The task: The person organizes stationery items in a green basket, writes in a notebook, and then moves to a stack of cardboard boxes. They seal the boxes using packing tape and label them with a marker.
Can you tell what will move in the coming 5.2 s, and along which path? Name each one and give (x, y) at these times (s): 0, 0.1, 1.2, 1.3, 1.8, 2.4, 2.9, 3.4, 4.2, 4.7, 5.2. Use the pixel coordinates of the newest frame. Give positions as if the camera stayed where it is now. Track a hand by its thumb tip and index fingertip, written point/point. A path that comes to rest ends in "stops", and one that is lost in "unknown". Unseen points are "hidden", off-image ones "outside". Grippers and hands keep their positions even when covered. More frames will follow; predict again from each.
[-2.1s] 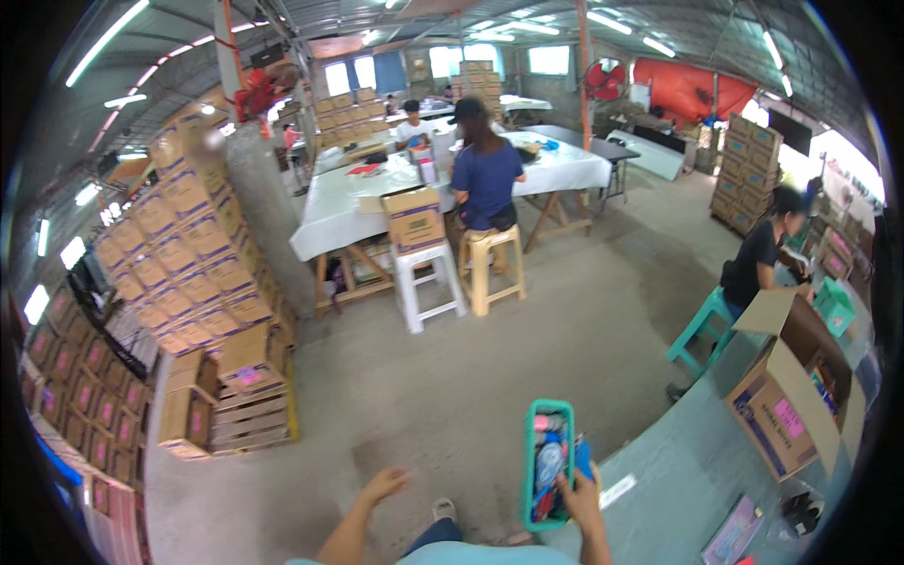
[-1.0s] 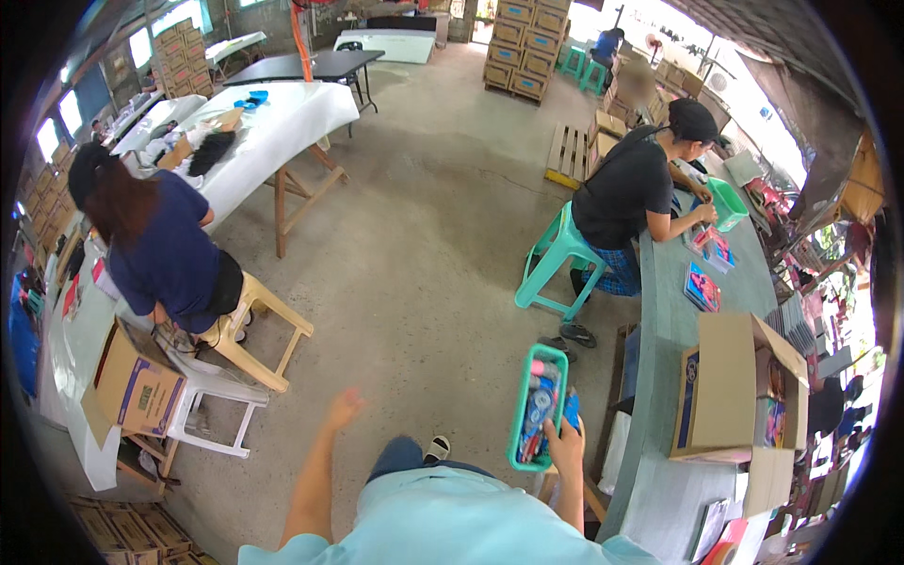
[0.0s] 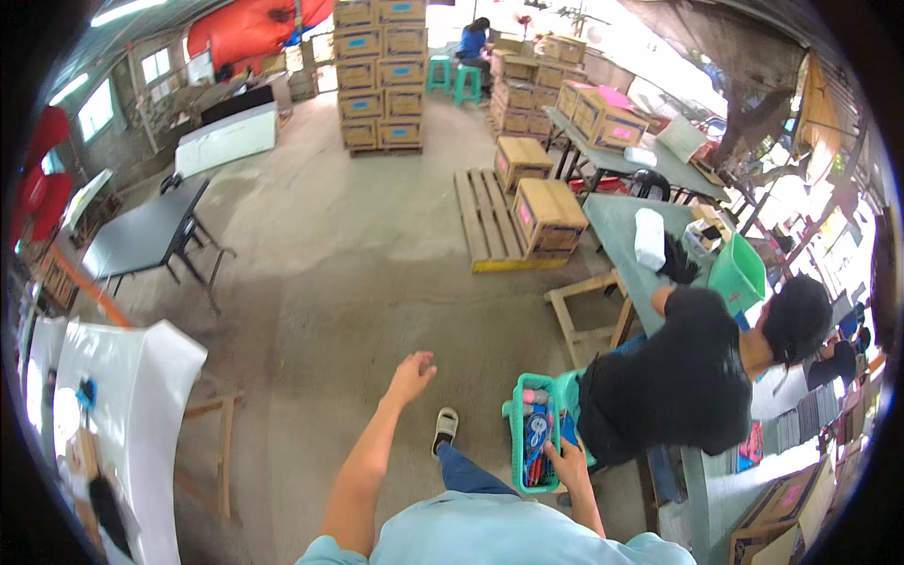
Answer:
green plastic basket of stationery: (537, 434) (535, 381) (475, 121) (479, 113) (453, 77) (507, 59) (544, 55) stops
blue packing tape dispenser: (571, 432) (570, 382) (490, 126) (493, 118) (467, 77) (515, 60) (550, 58) stops
left hand: (434, 372)/(429, 357) (432, 357)/(431, 344) (414, 141)/(412, 143) (421, 135)/(419, 136) (389, 130)/(385, 133) (472, 71)/(472, 75) (495, 49)/(497, 50) (509, 49)/(508, 50) (493, 52)/(499, 51) (498, 51)/(499, 47) (501, 51)/(504, 50)
right hand: (546, 448)/(549, 444) (547, 390)/(551, 388) (479, 128)/(484, 135) (483, 121)/(488, 127) (457, 77)/(458, 82) (511, 64)/(515, 67) (548, 59)/(553, 62) (547, 58)/(552, 56) (505, 49)/(511, 46) (507, 52)/(509, 52) (511, 54)/(517, 55)

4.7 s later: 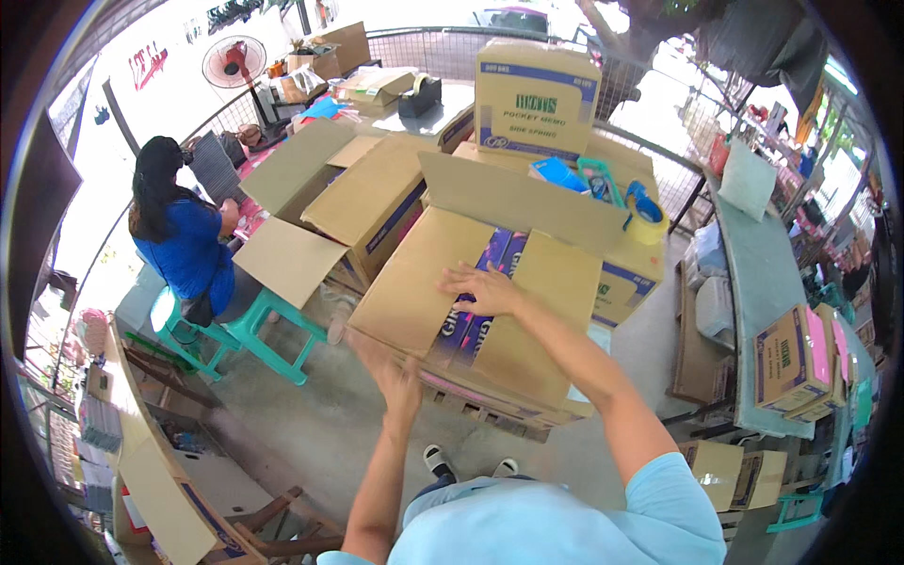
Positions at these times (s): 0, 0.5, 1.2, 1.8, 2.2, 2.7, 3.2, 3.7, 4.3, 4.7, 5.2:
blue packing tape dispenser: (646, 213) (646, 213) (646, 213) (646, 213) (646, 213) (646, 213) (641, 212) (511, 233) (496, 267) (485, 264) (459, 271)
cardboard box of purple notebooks: (480, 304) (478, 305) (493, 310) (491, 314) (493, 309) (484, 313) (482, 318) (473, 322) (474, 312) stops
left hand: (433, 345)/(408, 313) (445, 332)/(433, 299) (417, 253)/(399, 246) (410, 253)/(409, 243) (405, 252)/(405, 246) (407, 268)/(398, 248) (409, 260)/(401, 242) (414, 259)/(406, 243) (435, 210)/(464, 251) (450, 242)/(456, 250) (382, 239)/(357, 230)
right hand: (464, 301)/(455, 284) (520, 320)/(528, 286) (458, 389)/(465, 334) (635, 284)/(630, 285) (363, 447)/(360, 442) (394, 384)/(377, 372) (635, 197)/(642, 177) (531, 261)/(503, 202) (516, 290)/(490, 239) (507, 285)/(479, 236) (444, 263)/(434, 251)

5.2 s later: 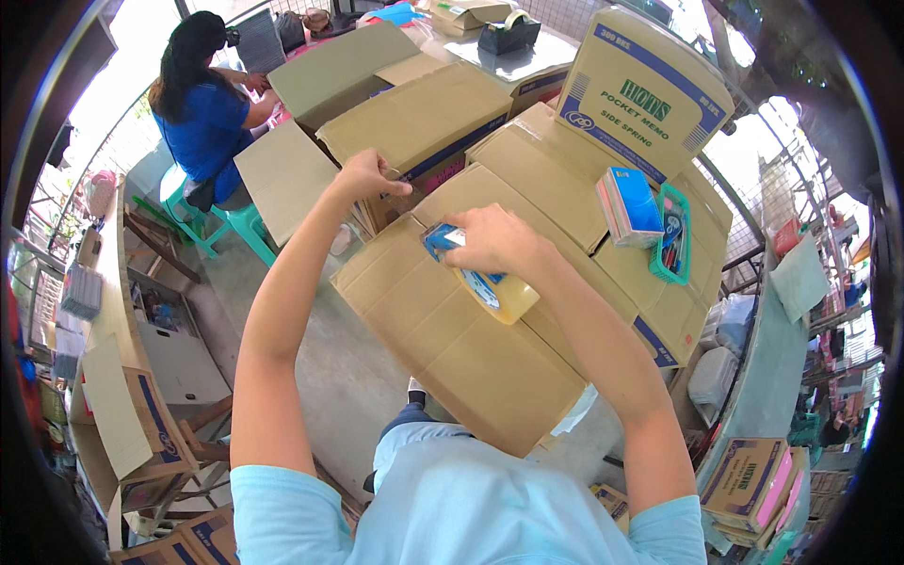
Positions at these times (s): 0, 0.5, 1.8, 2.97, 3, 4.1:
blue packing tape dispenser: (477, 271) (473, 269) (575, 414) (596, 394) (592, 388) (573, 389)
left hand: (405, 191)/(382, 170) (382, 212)/(374, 165) (533, 414)/(565, 386) (374, 198)/(381, 209) (371, 196)/(376, 207) (444, 240)/(435, 206)
right hand: (461, 260)/(457, 235) (443, 254)/(450, 239) (579, 440)/(581, 414) (595, 440)/(607, 376) (595, 436)/(607, 371) (576, 430)/(576, 371)

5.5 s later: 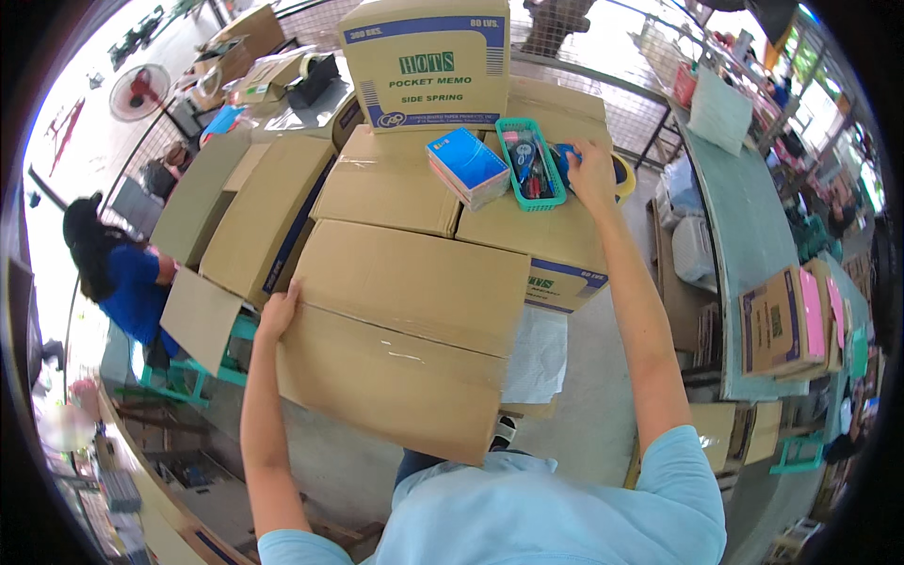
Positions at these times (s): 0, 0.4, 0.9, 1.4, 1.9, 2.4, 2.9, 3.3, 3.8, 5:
blue packing tape dispenser: (596, 171) (617, 181) stops
blue and pink pen: hidden hidden hidden (550, 109) (583, 133) (498, 172) (372, 242) (381, 233) (322, 268) (380, 217)
small pink stamp: hidden hidden hidden hidden (532, 138) (381, 255) (338, 228) (342, 225) (311, 259) (308, 317)
small grey stamp cap: hidden hidden hidden hidden hidden (364, 268) (320, 276) (318, 272) (320, 277) (304, 302)
left hand: (299, 284)/(290, 293) (305, 291)/(335, 300) (307, 293)/(335, 303) (293, 326)/(285, 302) (319, 330)/(296, 300) (335, 276)/(375, 289) (314, 273)/(329, 266) (309, 270)/(324, 260) (310, 263)/(332, 259) (317, 289)/(320, 305)
right hand: (569, 160)/(566, 140) (567, 159)/(558, 136) (572, 174)/(553, 134) (545, 122)/(543, 106) (533, 146)/(529, 135) (377, 268)/(374, 241) (335, 223)/(344, 212) (343, 223)/(349, 214) (308, 263)/(315, 252) (362, 208)/(370, 222)

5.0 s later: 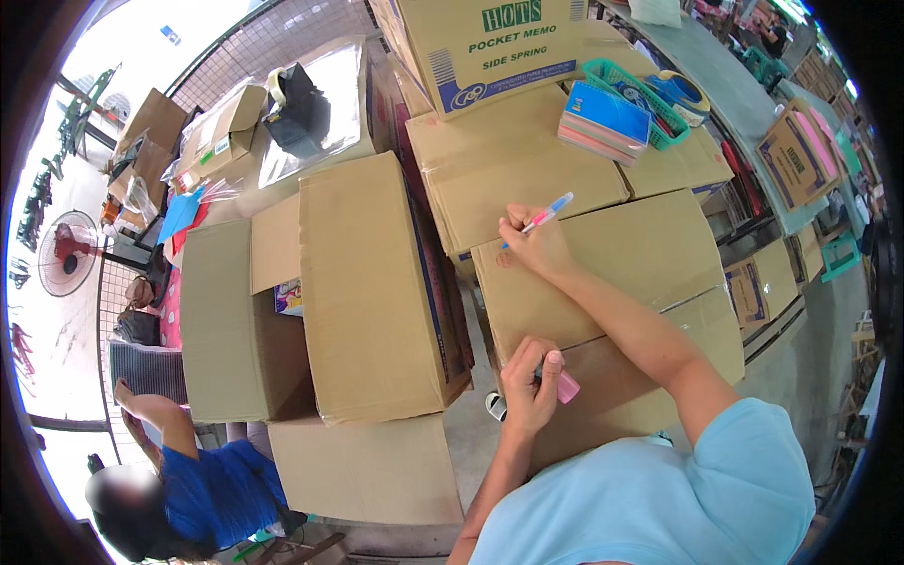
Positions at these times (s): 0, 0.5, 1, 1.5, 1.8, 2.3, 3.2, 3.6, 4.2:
blue and pink pen: (538, 220) (556, 201) (533, 212) (537, 213) (535, 213) (544, 222) (542, 222) (546, 220) (613, 219)
small pink stamp: (562, 384) (561, 386) (561, 385) (563, 385) (563, 386) (562, 384) (563, 385) (563, 383) (517, 330)
left hand: (553, 347)/(556, 361) (553, 350)/(552, 362) (553, 348)/(553, 361) (555, 349)/(553, 361) (556, 349)/(554, 360) (554, 347)/(552, 359) (553, 347)/(552, 362) (554, 347)/(553, 361) (498, 332)/(503, 314)
right hand: (501, 222)/(529, 233) (515, 193)/(532, 212) (501, 216)/(525, 226) (506, 219)/(526, 224) (506, 218)/(524, 223) (515, 229)/(533, 234) (515, 229)/(533, 234) (518, 226)/(536, 233) (568, 233)/(551, 225)

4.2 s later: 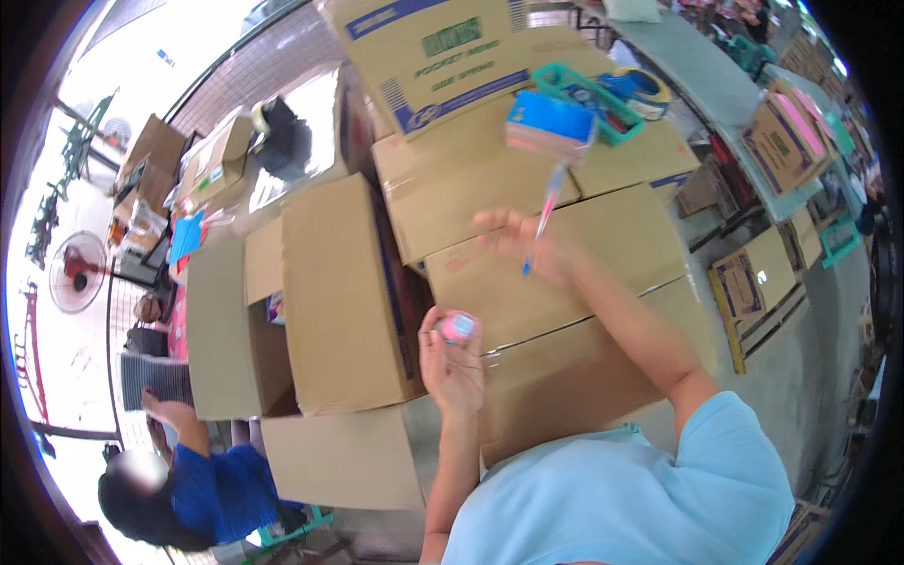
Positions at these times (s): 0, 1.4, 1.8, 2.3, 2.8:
cardboard box of purple notebooks: (568, 314) (568, 314) (540, 319) (541, 350) (547, 352)
left hand: (437, 330)/(444, 314) (473, 337)/(424, 322) (427, 300)/(409, 287) (398, 291)/(397, 274) (424, 301)/(415, 309)
right hand: (499, 236)/(485, 230) (639, 112)/(640, 101) (633, 314)/(612, 331) (627, 356)/(606, 362) (621, 318)/(598, 324)

